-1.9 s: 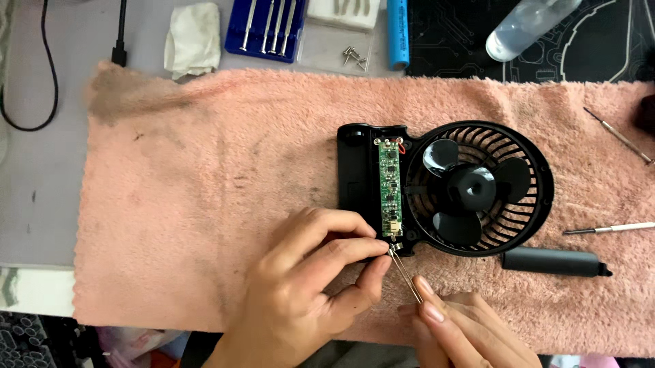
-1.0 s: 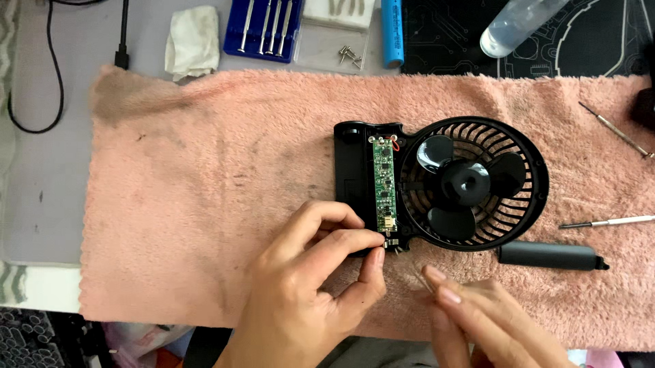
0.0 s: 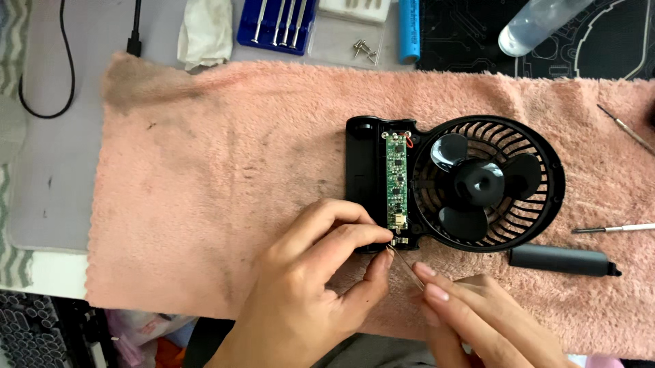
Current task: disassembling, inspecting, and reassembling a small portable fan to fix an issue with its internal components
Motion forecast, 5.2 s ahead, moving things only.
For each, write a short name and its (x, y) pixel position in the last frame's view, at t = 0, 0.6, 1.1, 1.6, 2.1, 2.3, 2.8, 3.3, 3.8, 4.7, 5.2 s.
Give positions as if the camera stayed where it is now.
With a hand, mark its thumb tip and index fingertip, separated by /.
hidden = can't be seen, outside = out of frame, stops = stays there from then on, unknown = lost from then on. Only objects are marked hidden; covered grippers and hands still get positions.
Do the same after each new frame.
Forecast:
gold metal tweezers: (416, 278) (421, 273) (438, 272) (434, 267) (441, 271) (443, 266) (441, 266) (439, 267) (441, 265) stops
left hand: (383, 248)/(388, 235) (381, 247)/(383, 236) (385, 246)/(383, 239) (386, 242)/(382, 246) (380, 239)/(374, 261) (382, 246)/(385, 257) (387, 248)/(384, 264) (388, 245)/(385, 257) (385, 247)/(385, 257) (358, 263)/(358, 242) (384, 268)/(378, 243)
right hand: (427, 303)/(431, 282) (431, 298)/(435, 274) (452, 276)/(448, 267) (448, 271)/(444, 257) (455, 273)/(454, 259) (460, 268)/(459, 260) (442, 264)/(443, 266) (441, 263)/(438, 269) (454, 263)/(449, 260) (454, 265)/(456, 258) (452, 262)/(454, 257)

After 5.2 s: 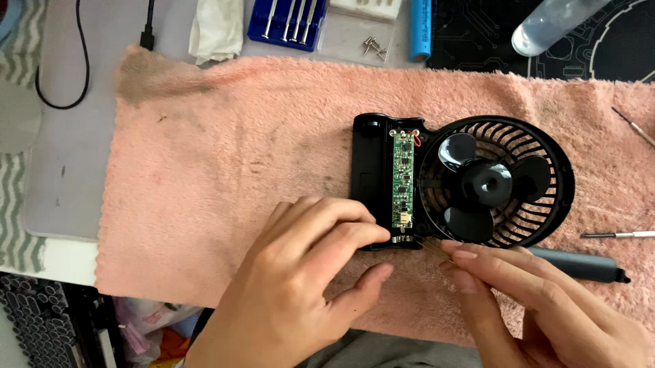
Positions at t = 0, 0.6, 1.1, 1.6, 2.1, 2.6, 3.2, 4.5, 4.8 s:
black fan body with circuit board: (477, 184) (477, 184) (477, 184) (477, 184) (477, 184) (481, 187) (475, 185) (487, 193) (489, 198)
black U-shaped fan stand: (368, 180) (368, 180) (368, 180) (368, 180) (368, 180) (364, 189) (365, 187) (380, 193) (383, 200)
gold metal tweezers: (444, 257) (444, 257) (440, 257) (443, 258) (474, 265) hidden hidden hidden hidden
left hand: (387, 262)/(382, 237) (394, 252)/(382, 232) (361, 274)/(347, 153) (377, 289)/(375, 158) (380, 274)/(380, 132) (383, 270)/(371, 108) (388, 270)/(373, 100) (408, 281)/(395, 89) (415, 287)/(410, 86)
right hand: (457, 258)/(459, 253) (457, 256)/(456, 253) (451, 258)/(451, 260) (454, 262)/(452, 261) (506, 274)/(501, 256) (627, 224)/(628, 151) (470, 265)/(446, 115) (496, 261)/(471, 132) (485, 270)/(471, 135)

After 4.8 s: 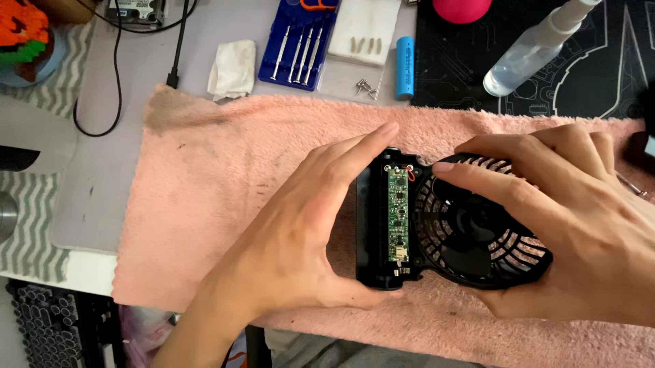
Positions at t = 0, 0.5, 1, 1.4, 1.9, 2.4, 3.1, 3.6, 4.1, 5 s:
black fan body with circuit board: (463, 220) (460, 218) (459, 218) (470, 221) (495, 222) (458, 236) (439, 228) (437, 227) (437, 227) (379, 223)
black U-shaped fan stand: (368, 220) (368, 222) (367, 218) (368, 222) (390, 226) (373, 234) hidden hidden hidden (423, 293)
left hand: (401, 297)/(389, 129) (398, 294)/(411, 181) (388, 288)/(403, 167) (392, 299)/(383, 146) (413, 313)/(383, 141) (396, 323)/(345, 128) (380, 305)/(346, 129) (380, 300)/(351, 136) (380, 297)/(350, 142) (325, 310)/(227, 140)
right hand: (466, 285)/(446, 166) (468, 282)/(441, 170) (469, 276)/(443, 172) (475, 284)/(453, 174) (478, 281)/(480, 166) (462, 307)/(445, 184) (442, 309)/(425, 183) (457, 311)/(447, 177) (458, 296)/(449, 175) (455, 322)/(481, 115)

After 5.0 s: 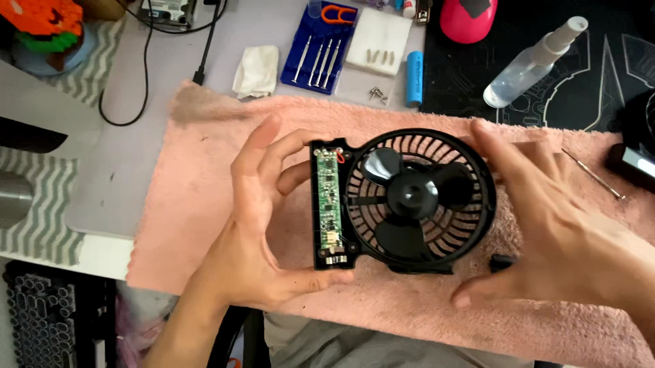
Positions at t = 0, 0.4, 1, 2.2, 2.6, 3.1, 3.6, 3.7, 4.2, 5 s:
black fan body with circuit board: (403, 198) (380, 201) (418, 190) (497, 216) (508, 233) (509, 252) (526, 269) (528, 272) (534, 278) (522, 250)
black U-shaped fan stand: (422, 268) (422, 268) (422, 268) (422, 268) (406, 263) (420, 273) (425, 266) (424, 265) (418, 262) (405, 248)
gold metal tweezers: hidden hidden hidden hidden (620, 266) (620, 286) hidden hidden hidden hidden
left hand: (349, 280)/(274, 123) (332, 286)/(236, 133) (374, 271)/(274, 127) (411, 345)/(373, 151) (410, 335)/(400, 161) (426, 351)/(408, 157) (428, 338)/(416, 176) (427, 331)/(417, 178) (419, 344)/(403, 172) (402, 320)/(402, 168)
right hand: (456, 309)/(483, 120) (436, 297)/(460, 128) (482, 323)/(514, 183) (555, 225)/(534, 202) (563, 242)/(541, 228) (565, 261)/(540, 252) (589, 284)/(567, 237) (591, 289)/(574, 245) (585, 295)/(573, 248) (583, 261)/(554, 223)

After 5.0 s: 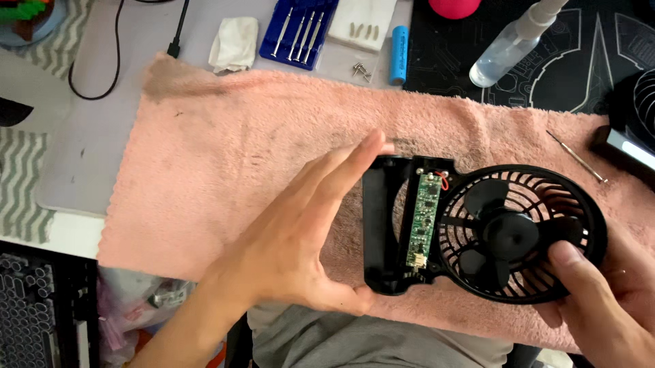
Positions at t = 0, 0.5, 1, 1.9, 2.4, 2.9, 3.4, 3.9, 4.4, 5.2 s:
black fan body with circuit board: (501, 232) (494, 236) (482, 236) (478, 240) (481, 244) (479, 245) (477, 248) (481, 250) (459, 236) (472, 241)
black U-shaped fan stand: (378, 225) (384, 239) (385, 236) (389, 241) (387, 248) (385, 246) (385, 250) (382, 256) (365, 244) (370, 265)
gold metal tweezers: hidden (601, 269) (583, 265) (580, 266) (585, 272) (582, 274) (578, 273) (584, 278) (560, 261) (579, 269)
left hand: (376, 299)/(375, 140) (404, 318)/(408, 136) (400, 326)/(416, 127) (411, 331)/(428, 134) (416, 325)/(424, 148) (411, 332)/(407, 140) (410, 339)/(407, 145) (402, 348)/(397, 157) (413, 323)/(399, 143) (424, 334)/(408, 166)
right hand: (561, 242)/(535, 204) (551, 243)/(522, 223) (534, 244)/(504, 233) (532, 247)/(502, 236) (538, 251)/(508, 246) (536, 254)/(508, 250) (533, 256)/(499, 231) (536, 257)/(503, 232) (514, 242)/(488, 250) (533, 243)/(504, 263)

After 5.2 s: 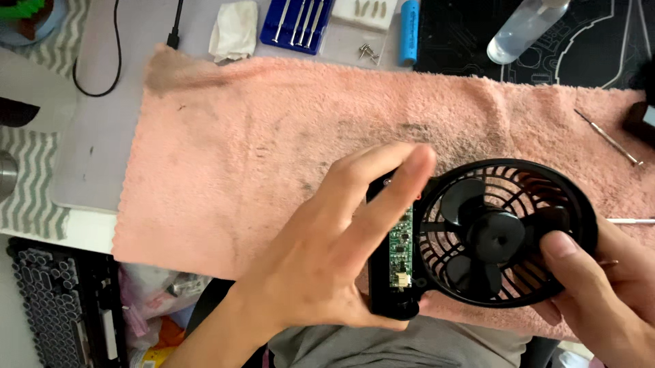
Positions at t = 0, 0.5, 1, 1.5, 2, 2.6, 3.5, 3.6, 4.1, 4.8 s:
black fan body with circuit board: (488, 234) (477, 231) (465, 221) (451, 214) (444, 211) (462, 200) (513, 153) (513, 152) (528, 155) (505, 157)
black U-shaped fan stand: (379, 261) (376, 249) (370, 224) (362, 219) (357, 219) (361, 251) (417, 224) (418, 224) (420, 228) (404, 221)
gold metal tweezers: (609, 263) (591, 258) (624, 316) (455, 308) (515, 293) (493, 261) (497, 214) (494, 214) (497, 216) (491, 223)
left hand: (436, 331)/(416, 159) (444, 302)/(430, 167) (423, 312)/(418, 181) (406, 247)/(416, 173) (384, 181)/(404, 166) (413, 293)/(428, 131) (472, 134)/(550, 114) (470, 135)/(548, 114) (460, 145)/(532, 105) (441, 149)/(478, 109)
right hand: (557, 234)/(523, 255) (541, 234)/(503, 207) (636, 225)/(612, 205) (475, 308)/(437, 297) (474, 302)/(516, 279) (478, 272)/(454, 246) (477, 220)/(453, 214) (475, 221)/(452, 215) (478, 228)/(453, 211) (468, 229)/(452, 210)

